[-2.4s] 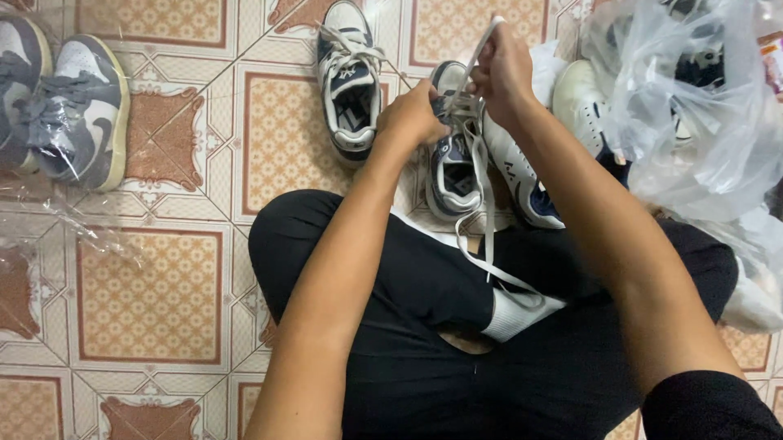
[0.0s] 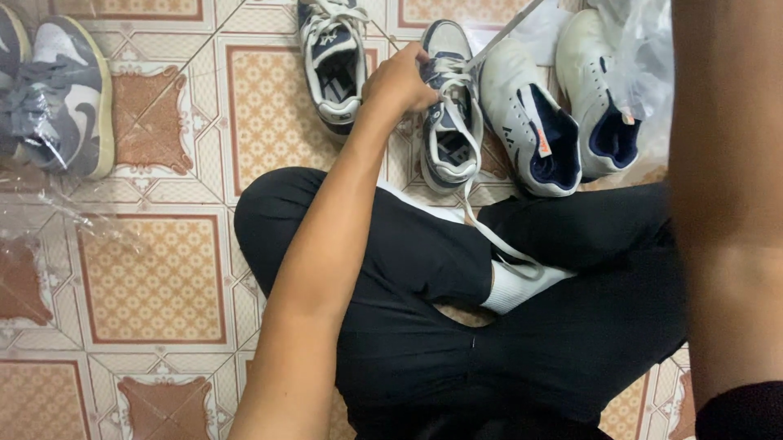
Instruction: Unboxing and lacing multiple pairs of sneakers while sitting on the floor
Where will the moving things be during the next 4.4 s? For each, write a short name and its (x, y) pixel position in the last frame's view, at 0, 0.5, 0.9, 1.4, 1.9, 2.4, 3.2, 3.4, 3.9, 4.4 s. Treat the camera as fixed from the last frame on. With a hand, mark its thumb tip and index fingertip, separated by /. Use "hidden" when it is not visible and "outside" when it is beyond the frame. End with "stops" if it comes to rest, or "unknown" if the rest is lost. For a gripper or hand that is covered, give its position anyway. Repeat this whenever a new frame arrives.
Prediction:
navy and white sneaker: (449, 108) (451, 109) (451, 103) (448, 97) (449, 100) (451, 100) (459, 90) (462, 89) (491, 111) (500, 121)
white shoelace: hidden (471, 106) (470, 112) (469, 139) (473, 157) (475, 159) (476, 161) (476, 162) (474, 189) (537, 119)
left hand: (429, 98)/(425, 67) (484, 108)/(449, 116) (508, 169)/(486, 177) (489, 132)/(470, 109) (481, 120)/(457, 117) (470, 132)/(462, 135) (485, 132)/(461, 124) (482, 133)/(464, 125) (506, 146)/(465, 133) (475, 149)/(463, 128)

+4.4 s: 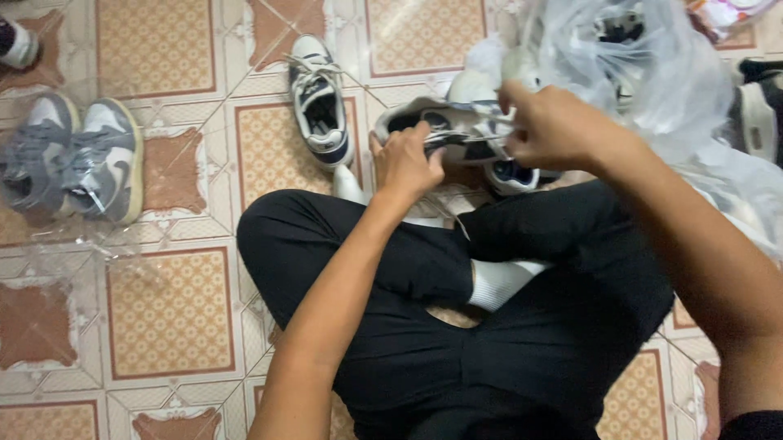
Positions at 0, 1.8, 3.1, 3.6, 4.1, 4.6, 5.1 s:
navy and white sneaker: (458, 130) (438, 97) (420, 95) (405, 97) (459, 88) (439, 106) (399, 125)
white shoelace: (489, 125) (522, 70) (492, 90) (435, 81) (435, 81) (452, 188) (445, 170)
left hand: (441, 155)/(429, 139) (424, 119)/(405, 125) (416, 107)/(402, 118) (404, 114)/(393, 120) (448, 125)/(419, 134) (435, 139)/(440, 150) (396, 149)/(414, 126)
right hand: (521, 142)/(508, 115) outside/(616, 25) (637, 54)/(572, 136) (587, 219)/(597, 231) (499, 236)/(491, 226) (468, 87)/(482, 84) (437, 100)/(432, 102)

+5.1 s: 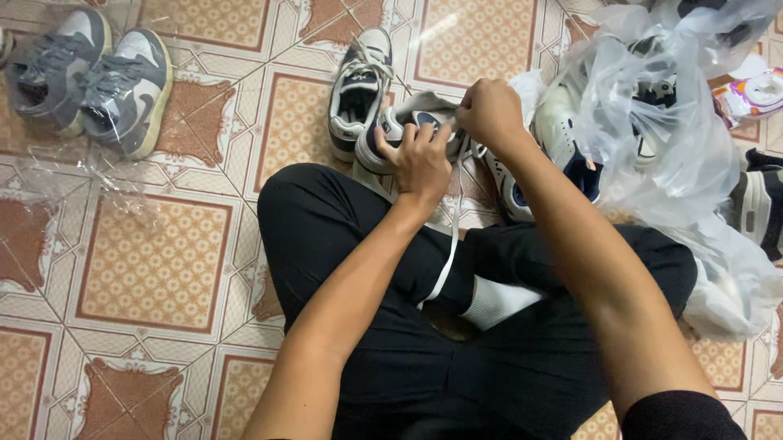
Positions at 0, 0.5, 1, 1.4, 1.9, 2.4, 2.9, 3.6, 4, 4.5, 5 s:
navy and white sneaker: (434, 127) (436, 135) (442, 147) (449, 146) stops
white shoelace: (458, 183) (460, 189) (458, 192) (460, 194) (461, 191) (462, 188) (462, 185) (464, 174) (463, 180) (458, 181) (463, 159)
left hand: (425, 149)/(448, 131) (435, 156)/(440, 142) (442, 173)/(435, 166) (447, 134)/(439, 112) (438, 146)/(442, 135) (435, 136)/(441, 132) (439, 123)/(438, 138) (431, 138)/(443, 134) (429, 137)/(440, 139) (430, 139)/(440, 133) (426, 142)/(445, 129)
right hand: (470, 114)/(464, 115) (469, 110)/(472, 111) (463, 120)/(465, 114) (465, 120)/(467, 118) (471, 115)/(472, 102) (468, 116)/(466, 112) (467, 109)/(468, 110) (462, 105)/(467, 109) (453, 118)/(470, 130) (442, 105)/(469, 124) (480, 59)/(484, 73)

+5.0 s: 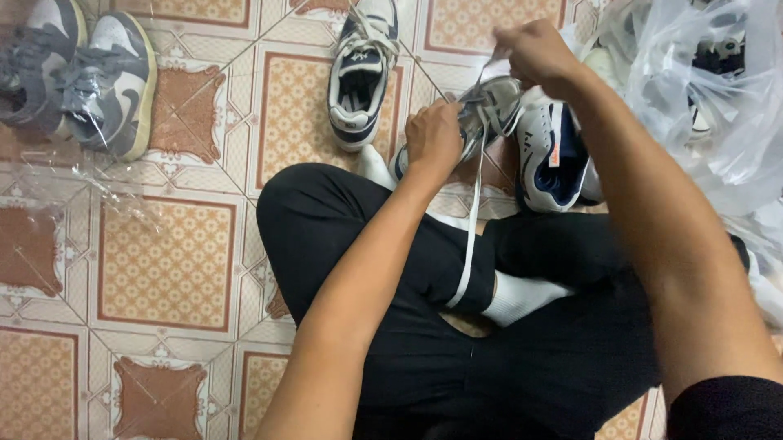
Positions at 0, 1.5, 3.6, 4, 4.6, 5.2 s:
white shoelace: (481, 141) (490, 139) hidden hidden (509, 85) (460, 167)
left hand: (439, 124)/(461, 107) (439, 126)/(450, 118) (453, 122)/(456, 121) (455, 133)/(451, 108) (471, 128)/(474, 124) (424, 157)/(443, 166)
right hand: (502, 24)/(508, 42) (478, 88)/(479, 92) unknown

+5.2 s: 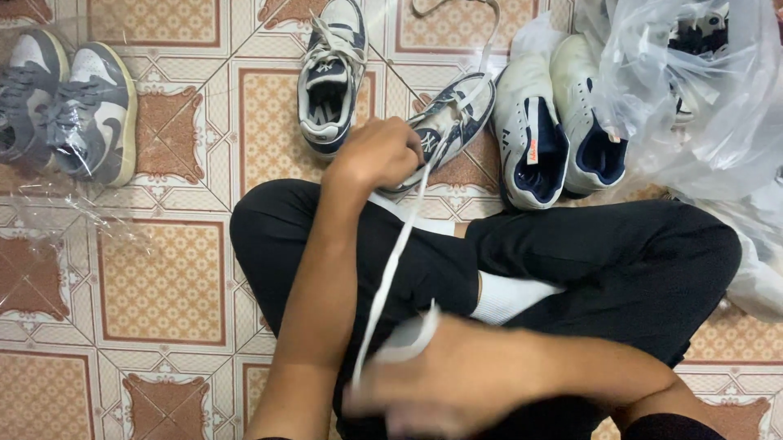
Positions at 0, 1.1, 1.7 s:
white shoelace: (428, 169) (459, 117) (461, 114)
left hand: (402, 159)/(424, 165) (457, 143)/(457, 127) (454, 146)/(458, 136)
right hand: (389, 390)/(357, 363) (464, 135)/(464, 124) (463, 122)/(465, 123)

